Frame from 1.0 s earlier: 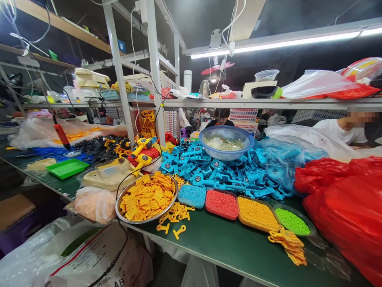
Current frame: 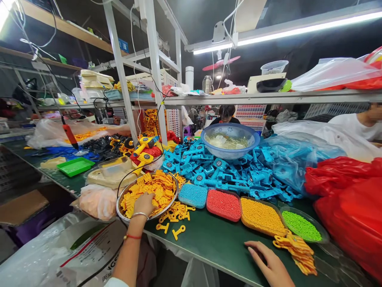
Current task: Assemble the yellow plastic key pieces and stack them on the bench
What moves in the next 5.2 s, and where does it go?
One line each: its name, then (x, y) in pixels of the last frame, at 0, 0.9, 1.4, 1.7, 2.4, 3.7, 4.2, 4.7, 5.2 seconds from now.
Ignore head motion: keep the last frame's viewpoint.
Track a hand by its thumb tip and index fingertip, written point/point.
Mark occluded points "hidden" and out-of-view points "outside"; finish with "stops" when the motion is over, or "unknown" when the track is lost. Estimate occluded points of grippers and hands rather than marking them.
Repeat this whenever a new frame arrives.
left hand: (154, 205)/(155, 197) (219, 240)/(218, 228) (191, 231)/(197, 225) (188, 228)/(188, 218) (216, 236)/(216, 239) (218, 233)/(216, 238) (217, 236)/(224, 235) (226, 243)/(229, 240) (217, 241)/(220, 240)
right hand: (249, 249)/(244, 246) (248, 245)/(245, 244) (241, 250)/(238, 234) (225, 253)/(222, 237) (228, 249)/(227, 235) (233, 246)/(233, 247) (232, 247)/(233, 247) (232, 246)/(233, 246) (223, 226)/(222, 230)

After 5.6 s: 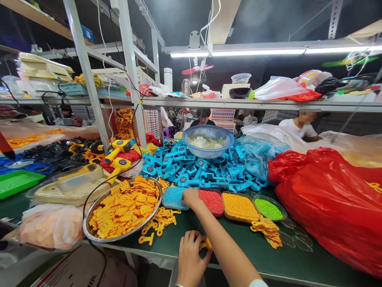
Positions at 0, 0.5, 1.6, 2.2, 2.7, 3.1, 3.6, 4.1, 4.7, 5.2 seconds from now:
right hand: (179, 197)/(182, 193) (189, 199)/(189, 199) (220, 231)/(217, 242) (217, 231)/(212, 231) (190, 194)/(189, 194) (206, 199)/(208, 195) (212, 207)/(211, 208) (212, 238)/(206, 237) (211, 236)/(207, 239) (216, 204)/(214, 205)

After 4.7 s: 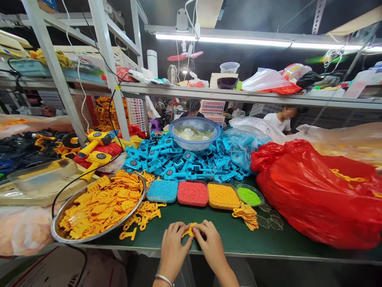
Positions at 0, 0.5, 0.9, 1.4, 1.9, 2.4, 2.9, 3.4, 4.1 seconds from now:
right hand: (194, 228)/(190, 231) (200, 197)/(198, 197) (225, 198)/(224, 200) (224, 195)/(223, 196) (195, 229)/(190, 231) (196, 223)/(192, 225) (195, 228)/(189, 226) (215, 209)/(212, 216) (250, 195)/(250, 195)

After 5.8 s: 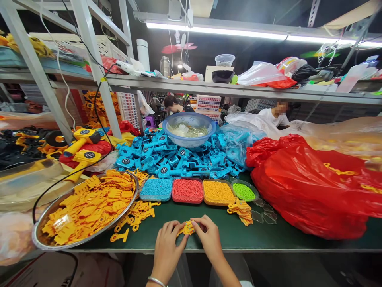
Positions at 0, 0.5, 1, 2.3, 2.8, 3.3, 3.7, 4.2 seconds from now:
clear plastic cover: hidden hidden hidden (256, 243) (205, 232) (204, 235) (187, 229) (186, 230)
right hand: (192, 220)/(189, 221) (191, 227)/(184, 227) (227, 198)/(224, 201) (257, 259)/(253, 246) (211, 224)/(206, 217) (207, 239)/(198, 227) (189, 234)/(183, 223) (188, 234)/(182, 224)

